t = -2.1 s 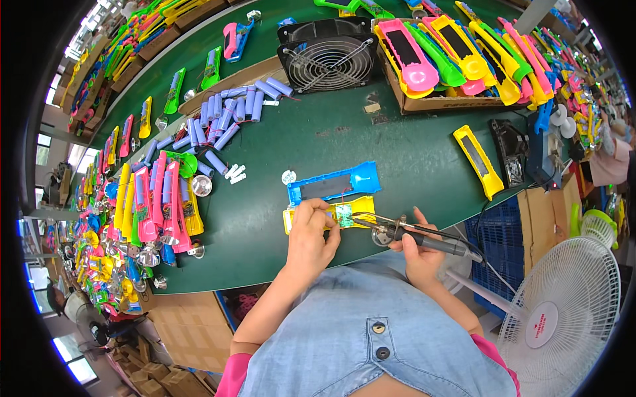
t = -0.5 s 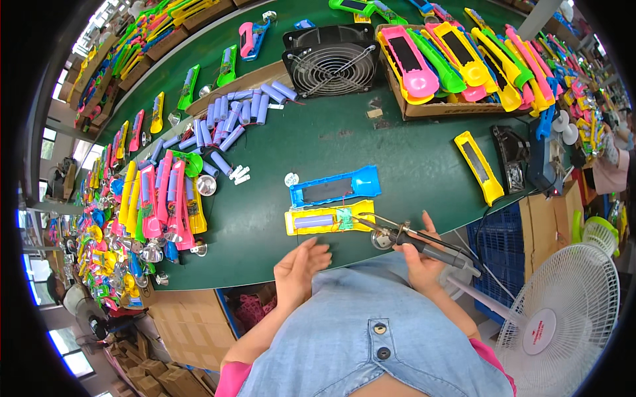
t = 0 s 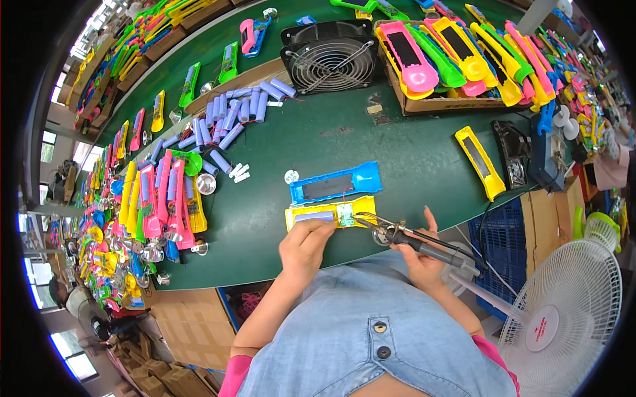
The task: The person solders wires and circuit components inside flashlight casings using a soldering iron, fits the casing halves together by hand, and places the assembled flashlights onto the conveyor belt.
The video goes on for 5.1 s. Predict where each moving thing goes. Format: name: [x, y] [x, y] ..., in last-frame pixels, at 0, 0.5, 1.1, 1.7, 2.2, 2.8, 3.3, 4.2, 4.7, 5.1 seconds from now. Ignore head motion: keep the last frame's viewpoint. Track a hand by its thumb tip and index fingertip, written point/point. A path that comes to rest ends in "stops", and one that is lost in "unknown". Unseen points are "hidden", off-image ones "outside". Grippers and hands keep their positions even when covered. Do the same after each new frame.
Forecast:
soldering iron: [420, 245] [419, 244] [413, 244] [414, 243] [413, 243] [412, 245] [414, 243] [417, 239] [453, 232] [493, 206]
left hand: [328, 233]/[331, 226] [335, 238]/[340, 222] [333, 241]/[340, 222] [335, 239]/[340, 222] [334, 240]/[340, 220] [335, 240]/[340, 222] [335, 240]/[340, 222] [335, 240]/[341, 221] [337, 238]/[343, 221] [289, 183]/[297, 165]
right hand: [397, 247]/[403, 231] [398, 243]/[405, 229] [392, 244]/[398, 233] [394, 241]/[401, 231] [393, 241]/[400, 231] [394, 244]/[398, 234] [397, 240]/[403, 230] [397, 238]/[402, 229] [439, 230]/[446, 218] [476, 191]/[500, 176]

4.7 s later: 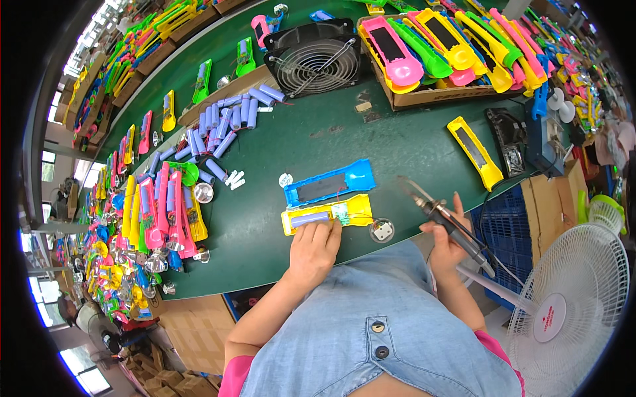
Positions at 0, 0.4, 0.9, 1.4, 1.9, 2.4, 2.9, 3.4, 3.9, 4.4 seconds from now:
soldering iron: [449, 225] [490, 196] [466, 186] [424, 200] [422, 198] [421, 203] [421, 206] [408, 208] [396, 224] [386, 205]
blue casing half with solar panel: [330, 185] [327, 183] [322, 206] [175, 55] [197, 60] stops
yellow casing half with battery: [327, 215] [326, 215] [338, 217] [194, 55] [207, 61] stops
yellow casing half with solar panel: [474, 152] [469, 149] [426, 159] [383, 183] [383, 180] [383, 175] [383, 171] [363, 185] [347, 212] [341, 210]
green casing half with battery: [202, 81] [202, 81] [202, 81] [202, 81] [213, 79] [210, 116] [329, 220] [325, 235] stops
left hand: [333, 240]/[338, 222] [283, 188]/[290, 170] [314, 237]/[296, 230] [190, 74]/[175, 74] [229, 71]/[219, 66] [192, 119]/[185, 112] [325, 233]/[327, 223] [341, 217]/[339, 213] [312, 212]/[312, 212] [318, 209]/[316, 212]
right hand: [434, 225]/[441, 212] [472, 182]/[495, 165] [451, 187]/[462, 168] [412, 209]/[422, 188] [414, 212]/[423, 191] [420, 202]/[416, 193] [416, 201]/[415, 190] [398, 207]/[398, 194] [380, 232]/[386, 216] [373, 207]/[372, 202]

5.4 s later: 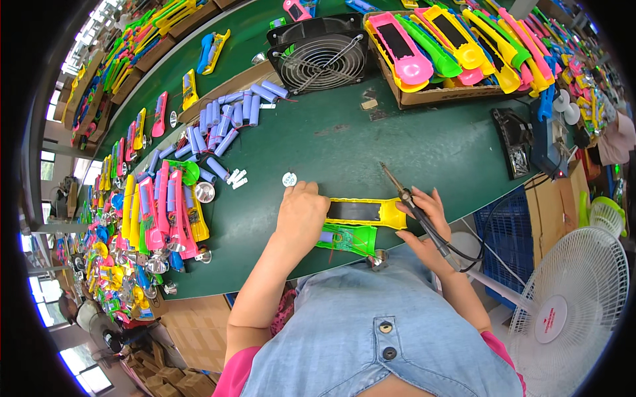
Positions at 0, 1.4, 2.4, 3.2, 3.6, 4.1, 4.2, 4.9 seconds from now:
soldering iron: [419, 215] [420, 208] [375, 228] [402, 208] [428, 247] [423, 237] [422, 237] [436, 236]
yellow casing half with solar panel: [360, 211] [336, 207] [336, 204] [339, 188] stops
green casing half with battery: [336, 238] [336, 238] [332, 235] [340, 221] stops
left hand: [318, 210]/[320, 210] [343, 210]/[344, 210] [343, 209]/[343, 206] [348, 242]/[354, 233] [350, 233]/[348, 229] [345, 230]/[342, 228] stops
right hand: [401, 229]/[413, 200] [408, 211]/[408, 201] [358, 255]/[372, 209] [377, 232]/[388, 191] [406, 249]/[409, 241] [409, 234]/[412, 225] [407, 236]/[410, 226] [422, 234]/[427, 223]

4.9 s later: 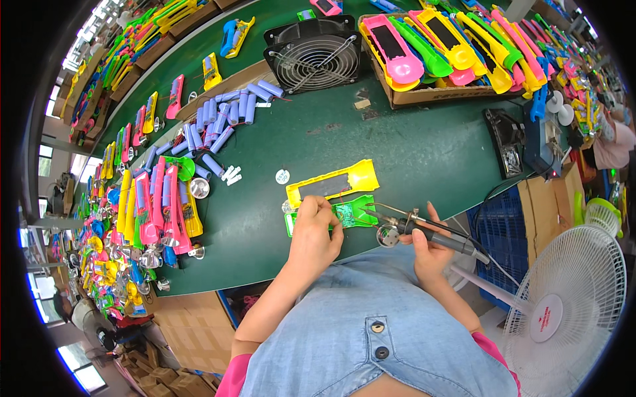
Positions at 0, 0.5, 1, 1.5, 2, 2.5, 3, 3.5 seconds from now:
soldering iron: [427, 233] [426, 237] [420, 237] [417, 240] [414, 238] [434, 231] [460, 209] [461, 199]
yellow casing half with solar panel: [332, 185] [332, 185] [332, 185] [332, 185] [332, 185] [332, 185] [330, 184] [281, 153]
green casing half with battery: [333, 215] [331, 216] [331, 216] [330, 216] [329, 215] [330, 216] [332, 215] [300, 172]
left hand: [335, 226]/[333, 222] [336, 244]/[335, 235] [319, 238]/[321, 231] [337, 236]/[342, 226] [337, 237]/[342, 228] [338, 236]/[344, 228] [290, 196]/[292, 181] [265, 198]/[243, 178]
right hand: [413, 231]/[418, 220] [409, 235]/[413, 225] [403, 237]/[408, 224] [401, 240]/[407, 229] [398, 239]/[403, 228] [418, 229]/[422, 218] [449, 204]/[455, 193] [453, 187]/[460, 176]

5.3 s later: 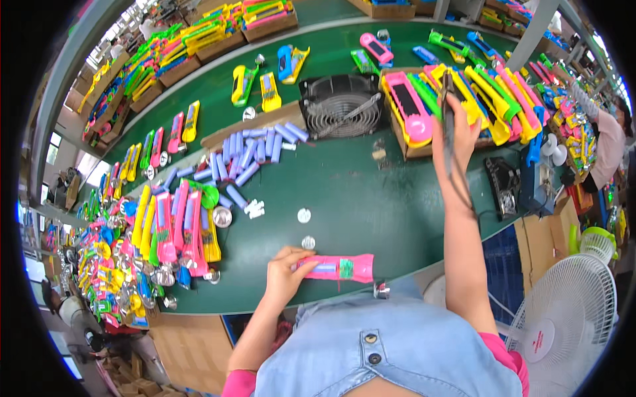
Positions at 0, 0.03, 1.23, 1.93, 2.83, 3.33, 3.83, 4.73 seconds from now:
soldering iron: [448, 124] [453, 118] [378, 273] [399, 267] [394, 247] [409, 259] [411, 259] [399, 265]
green casing half with solar panel: [425, 95] [429, 96] [384, 234] [361, 253] [352, 256] [356, 258] [361, 257] [340, 253]
left hand: [307, 260]/[303, 252] [313, 263]/[309, 254] [343, 279]/[352, 268] [331, 254]/[332, 250] [325, 255]/[326, 256] [324, 255]/[325, 257] [323, 254]/[325, 256] [346, 262]/[350, 258]
right hand: [439, 120]/[450, 99] [442, 116]/[451, 94] [361, 275]/[365, 254] [390, 271]/[392, 257] [378, 250]/[376, 245] [394, 264]/[398, 249] [394, 274]/[403, 248] [386, 268]/[391, 252]

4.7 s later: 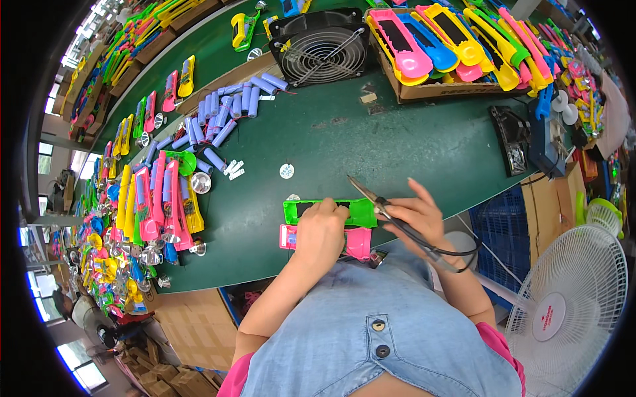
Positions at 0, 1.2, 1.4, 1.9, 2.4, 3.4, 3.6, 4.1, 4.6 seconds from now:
soldering iron: [397, 223] [420, 227] [380, 221] [379, 196] [420, 238] [417, 236] [417, 238] [424, 240] [424, 241]
pink casing half with battery: [325, 240] [325, 240] [326, 239] [334, 220] stops
green casing half with solar panel: [330, 211] [330, 211] [330, 210] [328, 192] stops
left hand: [338, 221]/[342, 216] [338, 213]/[338, 213] [337, 213]/[338, 211] [335, 243]/[341, 234] [346, 232]/[352, 222] [337, 225]/[336, 225] [337, 225]/[335, 224] [336, 224]/[335, 220] [301, 255]/[308, 244]
right hand: [383, 227]/[387, 208] [397, 230]/[406, 208] [364, 234]/[370, 200] [367, 196]/[367, 171] [396, 236]/[402, 223] [397, 236]/[402, 224] [396, 238]/[399, 226] [407, 238]/[411, 224] [403, 241]/[407, 228]

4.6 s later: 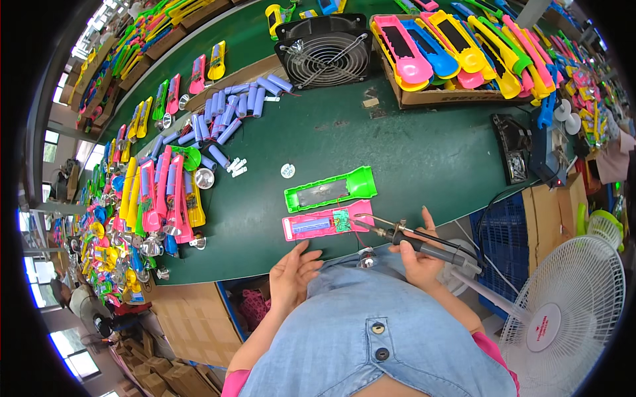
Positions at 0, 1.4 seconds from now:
left hand: [298, 254]/[305, 243] [336, 241]/[338, 233]

